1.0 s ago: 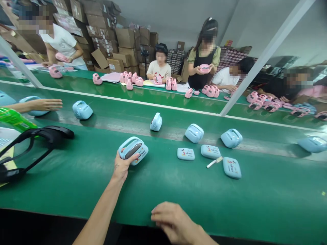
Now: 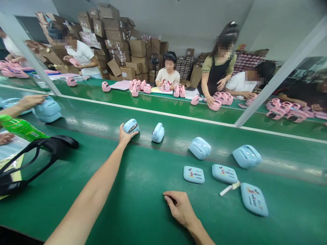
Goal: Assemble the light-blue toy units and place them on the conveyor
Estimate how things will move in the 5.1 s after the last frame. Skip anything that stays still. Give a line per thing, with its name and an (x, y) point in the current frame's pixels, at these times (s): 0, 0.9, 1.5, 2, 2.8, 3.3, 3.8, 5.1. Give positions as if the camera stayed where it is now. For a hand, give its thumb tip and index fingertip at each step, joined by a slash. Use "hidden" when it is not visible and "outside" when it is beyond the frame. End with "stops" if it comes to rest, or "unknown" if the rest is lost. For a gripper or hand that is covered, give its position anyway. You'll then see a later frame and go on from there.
light-blue toy unit with handle: (131, 127) (112, 138) stops
light-blue toy unit with handle: (200, 148) (182, 152) (153, 162) (149, 164) (153, 165) (152, 165) (152, 167) (155, 171)
light-blue Mickey cover panel: (194, 174) (194, 174) (192, 171) (191, 175) (192, 176) (197, 174) (155, 168) (152, 169)
left hand: (138, 132)/(125, 124) (151, 190)/(149, 170) (142, 161)/(150, 154) (142, 159)/(146, 156) (147, 162)/(149, 156) (147, 161)/(149, 155) (150, 163)/(150, 155) (146, 163)/(155, 159)
right hand: (166, 196)/(160, 198) (182, 147)/(181, 138) (196, 182)/(185, 166) (193, 184)/(186, 168) (192, 185)/(190, 168) (198, 166)/(191, 167) (156, 166)/(159, 153) (165, 172)/(164, 153)

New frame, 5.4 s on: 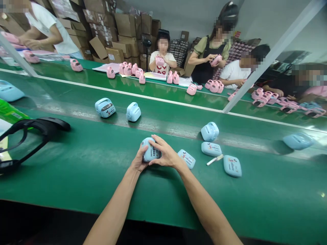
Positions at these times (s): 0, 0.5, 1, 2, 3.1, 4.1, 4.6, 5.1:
light-blue toy unit with handle: (151, 150) (149, 153) (147, 153) (146, 158) (148, 151) (153, 141) (155, 146) (152, 146)
light-blue Mickey cover panel: (151, 150) (155, 149) (153, 150) (151, 149) (146, 155) (150, 144) (151, 152) (152, 150)
left hand: (148, 145)/(149, 140) (154, 148)/(150, 141) (152, 147)/(149, 141) (134, 143)/(146, 146) (129, 143)/(138, 143) (149, 147)/(143, 139) (143, 147)/(141, 138) (121, 144)/(123, 138)
right hand: (148, 168)/(146, 142) (153, 167)/(150, 144) (151, 167)/(149, 144) (151, 161)/(157, 143) (161, 137)/(150, 142) (160, 145)/(158, 139) (161, 149)/(160, 138) (155, 137)/(151, 133)

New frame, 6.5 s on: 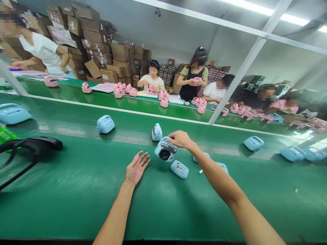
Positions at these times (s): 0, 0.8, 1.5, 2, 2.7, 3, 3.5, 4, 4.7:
light-blue toy unit with handle: (166, 150) (149, 154) (149, 155) (147, 158) (142, 158) (145, 157) (149, 158) stops
light-blue Mickey cover panel: (179, 169) (177, 164) (176, 161) (165, 154) (149, 157) (149, 158) (150, 161) (150, 161) (147, 161)
left hand: (137, 156)/(141, 152) (133, 153)/(141, 149) (134, 153)/(141, 149) (139, 155)/(143, 152) (141, 157)/(141, 151) (141, 156)/(142, 152) (141, 156)/(148, 154) (142, 156)/(147, 154) (144, 158)/(144, 154)
right hand: (166, 140)/(168, 142) (176, 171)/(178, 158) (179, 169)/(178, 159) (167, 153)/(161, 154) (147, 165)/(150, 151) (147, 164)/(150, 151) (150, 177)/(149, 150) stops

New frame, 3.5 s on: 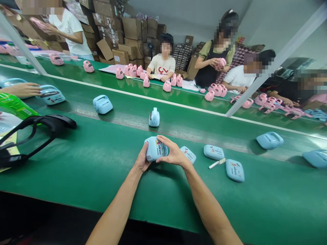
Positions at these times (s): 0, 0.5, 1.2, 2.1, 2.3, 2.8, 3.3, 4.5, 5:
light-blue toy unit with handle: (155, 149) (155, 149) (154, 148) (143, 141) (144, 141) (146, 142) (149, 144) (150, 147) (153, 151)
light-blue Mickey cover panel: (157, 148) (157, 149) (154, 148) (142, 141) (142, 141) (144, 143) (155, 145) (148, 147) (153, 152)
left hand: (148, 142)/(155, 141) (149, 142)/(154, 140) (150, 145)/(151, 140) (137, 141)/(138, 137) (137, 142)/(138, 137) (140, 143)/(139, 138) (154, 152)/(144, 138) (144, 142)/(145, 139) (150, 146)/(149, 141)
right hand: (155, 164)/(156, 137) (156, 166)/(156, 139) (154, 164)/(155, 137) (158, 148)/(159, 139) (153, 156)/(149, 146) (158, 152)/(157, 148) (162, 153)/(161, 142) (157, 154)/(159, 138) (151, 168)/(150, 142)

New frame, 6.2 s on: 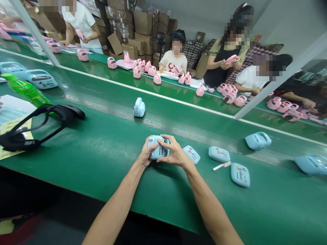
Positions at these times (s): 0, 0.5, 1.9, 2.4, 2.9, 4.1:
light-blue toy unit with handle: (159, 148) (158, 147) (153, 139) (157, 141) (161, 144) (148, 148)
light-blue Mickey cover panel: (159, 148) (158, 147) (152, 143) (157, 147) hidden hidden
left hand: (158, 144)/(154, 137) (157, 144)/(153, 137) (148, 138)/(148, 135) (160, 146)/(153, 136) (168, 150)/(159, 139) (135, 136)/(148, 139)
right hand: (157, 163)/(156, 140) (155, 163)/(155, 140) (159, 145)/(161, 136) (164, 146)/(165, 131) (180, 133)/(166, 138) (149, 159)/(154, 142)

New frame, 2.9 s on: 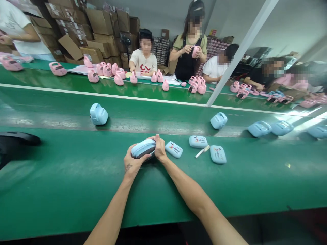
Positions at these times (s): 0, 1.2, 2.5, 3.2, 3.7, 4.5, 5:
light-blue toy unit with handle: (144, 149) (130, 158) (157, 116) (150, 119) stops
light-blue toy unit with handle: (219, 121) (219, 121) (219, 121) (209, 117) (186, 128) (122, 151) (107, 157)
light-blue Mickey cover panel: hidden hidden (154, 118) (148, 121) stops
light-blue Mickey cover panel: (174, 149) (174, 149) (174, 149) (174, 149) (174, 149) (169, 147) (135, 149)
left hand: (150, 154)/(138, 145) (108, 150)/(126, 149) (115, 149)/(115, 142) (119, 149)/(116, 147) (144, 160)/(137, 142) (114, 144)/(124, 139) (129, 147)/(132, 144)
right hand: (157, 134)/(146, 142) (131, 170)/(133, 150) (152, 121)/(161, 116) (205, 116)/(206, 113) (178, 126)/(176, 123) (168, 154)/(168, 144) (135, 157)/(136, 142)

